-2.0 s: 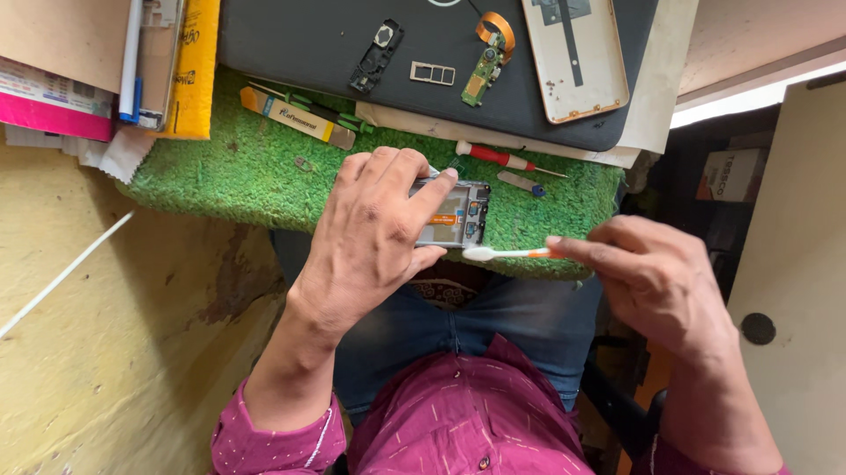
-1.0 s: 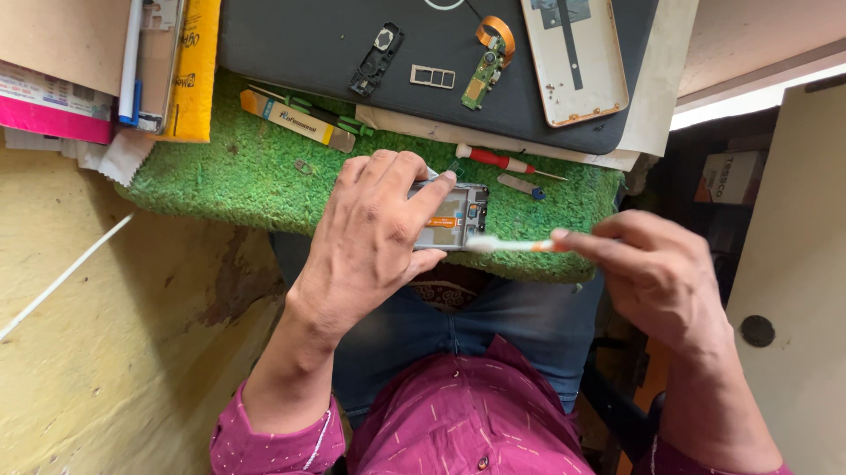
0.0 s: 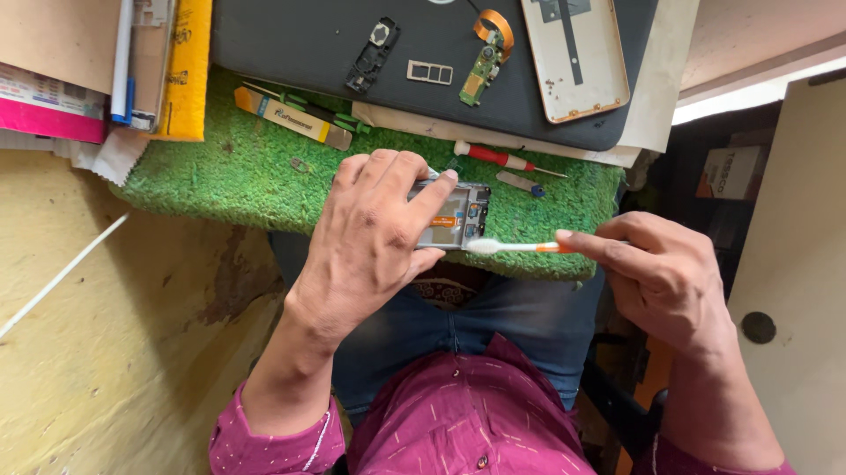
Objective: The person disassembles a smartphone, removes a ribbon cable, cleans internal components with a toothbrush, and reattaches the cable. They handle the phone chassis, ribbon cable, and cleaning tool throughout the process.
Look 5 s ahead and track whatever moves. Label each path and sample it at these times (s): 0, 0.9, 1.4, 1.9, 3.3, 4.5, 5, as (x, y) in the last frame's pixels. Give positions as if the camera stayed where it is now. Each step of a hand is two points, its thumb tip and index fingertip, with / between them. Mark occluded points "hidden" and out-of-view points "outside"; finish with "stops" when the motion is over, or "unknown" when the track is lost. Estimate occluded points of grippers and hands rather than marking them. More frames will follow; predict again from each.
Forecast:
opened smartphone chassis: (423, 214) (423, 217) (430, 228) stops
orange and white toothbrush: (551, 247) (556, 207) (495, 188) stops
small metal blade with blue end: (521, 183) (521, 183) (521, 183) hidden (483, 259) (481, 264) (493, 261)
left hand: (437, 255)/(451, 175) (437, 260)/(451, 179) (438, 275)/(456, 196) (444, 276)/(464, 193) (445, 266)/(458, 195) (443, 273)/(457, 197) (442, 274)/(458, 198)
right hand: (604, 250)/(558, 229) (604, 213)/(588, 195) (556, 193)/(558, 181) (538, 197)/(544, 188) (505, 268)/(491, 253) (503, 272)/(492, 261) (525, 267)/(507, 256)

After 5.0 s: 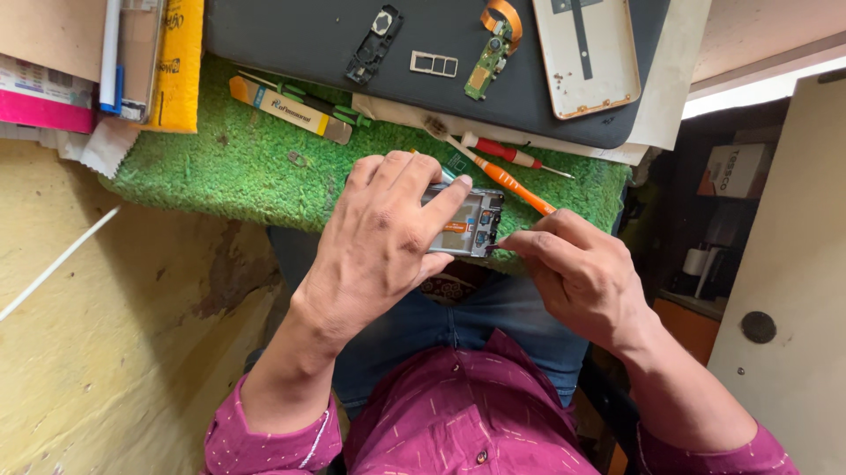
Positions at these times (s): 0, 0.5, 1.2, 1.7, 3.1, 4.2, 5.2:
opened smartphone chassis: (435, 218) (353, 188) (438, 221) (440, 226) (415, 235) hidden (482, 217)
orange and white toothbrush: (496, 173) (496, 173) (496, 173) (496, 173) (566, 204) (511, 187) (514, 164)
small metal blade with blue end: (497, 245) hidden hidden (538, 187) hidden hidden (553, 199)
left hand: (445, 259)/(463, 181) (446, 254)/(464, 187) (445, 255)/(465, 189) (446, 256)/(466, 188) (432, 264)/(444, 188) (392, 217)/(358, 112) (480, 248)/(487, 182)
right hand: (528, 252)/(510, 241) (517, 265)/(496, 251) (519, 257)/(489, 242) (551, 190)/(558, 185) (612, 203)/(588, 187) (547, 205)/(544, 196) (577, 198)/(577, 187)

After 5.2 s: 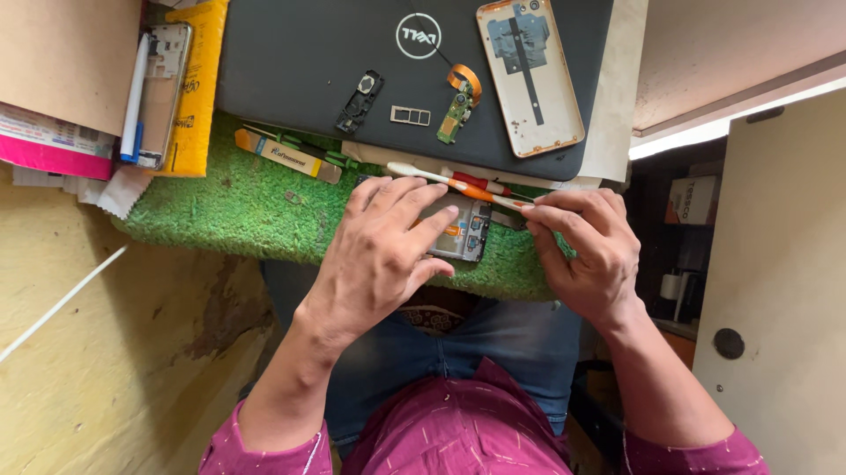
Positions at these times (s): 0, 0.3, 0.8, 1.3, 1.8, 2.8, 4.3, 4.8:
opened smartphone chassis: (430, 226) (422, 209) stops
green circuit board with orange ribbon cable: (457, 111) (457, 111) (459, 128) (515, 247) (515, 282) (504, 281) (441, 258) (418, 230)
left hand: (449, 268)/(450, 208) (452, 181)/(433, 123) (450, 162)/(448, 143) (483, 256)/(486, 253) (510, 300)/(499, 280) (507, 301)/(502, 282) (463, 259)/(450, 249) (433, 231)/(411, 224)
right hand: (533, 220)/(529, 210) (530, 225)/(525, 215) (540, 225)/(537, 214) (531, 265)/(541, 233) (527, 292)/(539, 277) (525, 306)/(523, 255) (540, 227)/(545, 208) (515, 220)/(520, 209)

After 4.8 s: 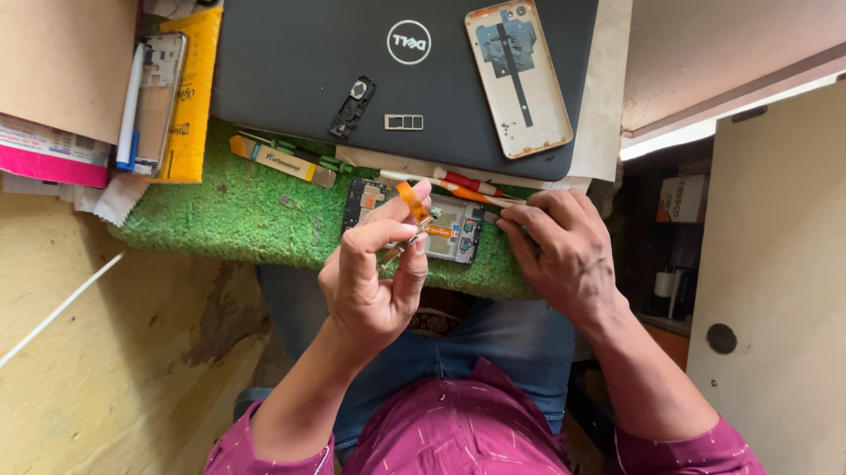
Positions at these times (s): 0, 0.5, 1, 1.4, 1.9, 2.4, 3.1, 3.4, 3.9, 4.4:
green circuit board with orange ribbon cable: (411, 235) (446, 250) (497, 278) (497, 278) (499, 280) (499, 276) (500, 281) stops
small metal blade with blue end: (494, 218) (504, 247) (518, 288) (513, 287) (514, 290) (510, 288) (509, 290) (510, 290) (506, 296) (505, 299)
left hand: (425, 235)/(403, 229) (456, 246)/(438, 241) (491, 287)/(486, 268) (492, 290)/(491, 268) (494, 290)/(490, 270) (481, 281)/(488, 269) (486, 291)/(491, 269) (481, 294)/(492, 273) stops
right hand: (505, 224)/(509, 213) (511, 228)/(515, 218) (531, 290)/(539, 282) (525, 285)/(533, 279) (533, 290)/(536, 288) (521, 297)/(528, 284) (518, 292)/(527, 283) (518, 292)/(527, 284) (518, 295)/(524, 288) (524, 296)/(521, 292)

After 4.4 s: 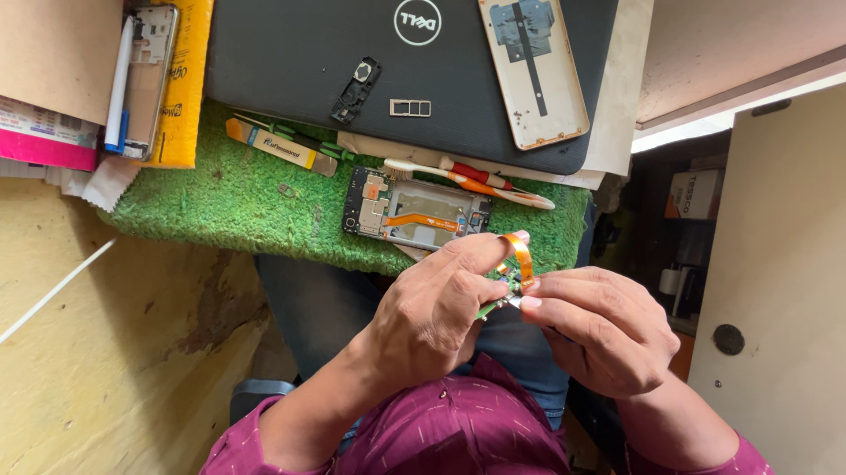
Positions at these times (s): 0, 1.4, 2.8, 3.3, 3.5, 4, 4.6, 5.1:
green circuit board with orange ribbon cable: (506, 285) (507, 285) (510, 282) (511, 285) (510, 284) (419, 210) (383, 194) (472, 260)
small metal blade with blue end: (517, 302) (518, 300) (520, 299) hidden hidden hidden (503, 226) (504, 231)
left hand: (495, 295)/(498, 279) (494, 294)/(499, 278) (504, 295)/(505, 273) (500, 295)/(507, 272) (501, 295)/(505, 271) (431, 220)/(417, 206) (382, 216)/(370, 201) (496, 339)/(474, 254)
right hand: (534, 297)/(532, 294) (533, 296)/(534, 293) (535, 300)/(537, 289) (535, 296)/(537, 284) (532, 295)/(533, 287) (536, 229)/(535, 220) (503, 248)/(511, 209) (474, 308)/(503, 200)

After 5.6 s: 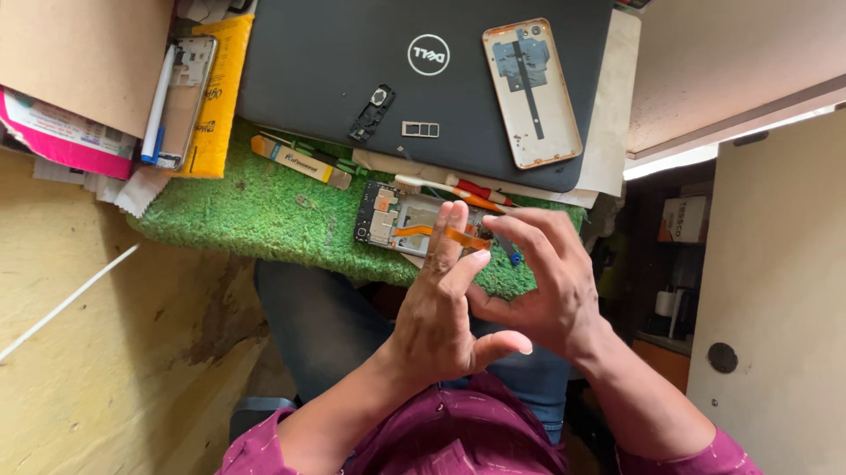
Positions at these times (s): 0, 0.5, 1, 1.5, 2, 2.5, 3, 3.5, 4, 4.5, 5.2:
opened smartphone chassis: (418, 223) (418, 223) (421, 226) (422, 232) (426, 247) (463, 297) (519, 217) (537, 216) (529, 214) (537, 204) (517, 158)
green circuit board with orange ribbon cable: (476, 251) (475, 241) (475, 241) (477, 241) (487, 256) (520, 335) (561, 257) (564, 257) (547, 272) (525, 269) (520, 256)
left hand: (525, 353)/(479, 253) (499, 287)/(457, 239) (408, 273)/(380, 188) (404, 275)/(385, 189) (404, 289)/(390, 203) (425, 333)/(451, 236) (553, 301)/(559, 261) (548, 255)/(569, 252) (526, 260)/(553, 266) (521, 275)/(498, 134) (530, 244)/(524, 157)
right hand: (473, 281)/(492, 218) (476, 276)/(490, 206) (479, 273)/(493, 208) (479, 275)/(491, 207) (522, 276)/(523, 205) (541, 309)/(541, 296) (568, 257)/(594, 246) (576, 270)/(605, 244) (575, 274)/(593, 266) (571, 261)/(597, 265) (558, 253)/(574, 250)

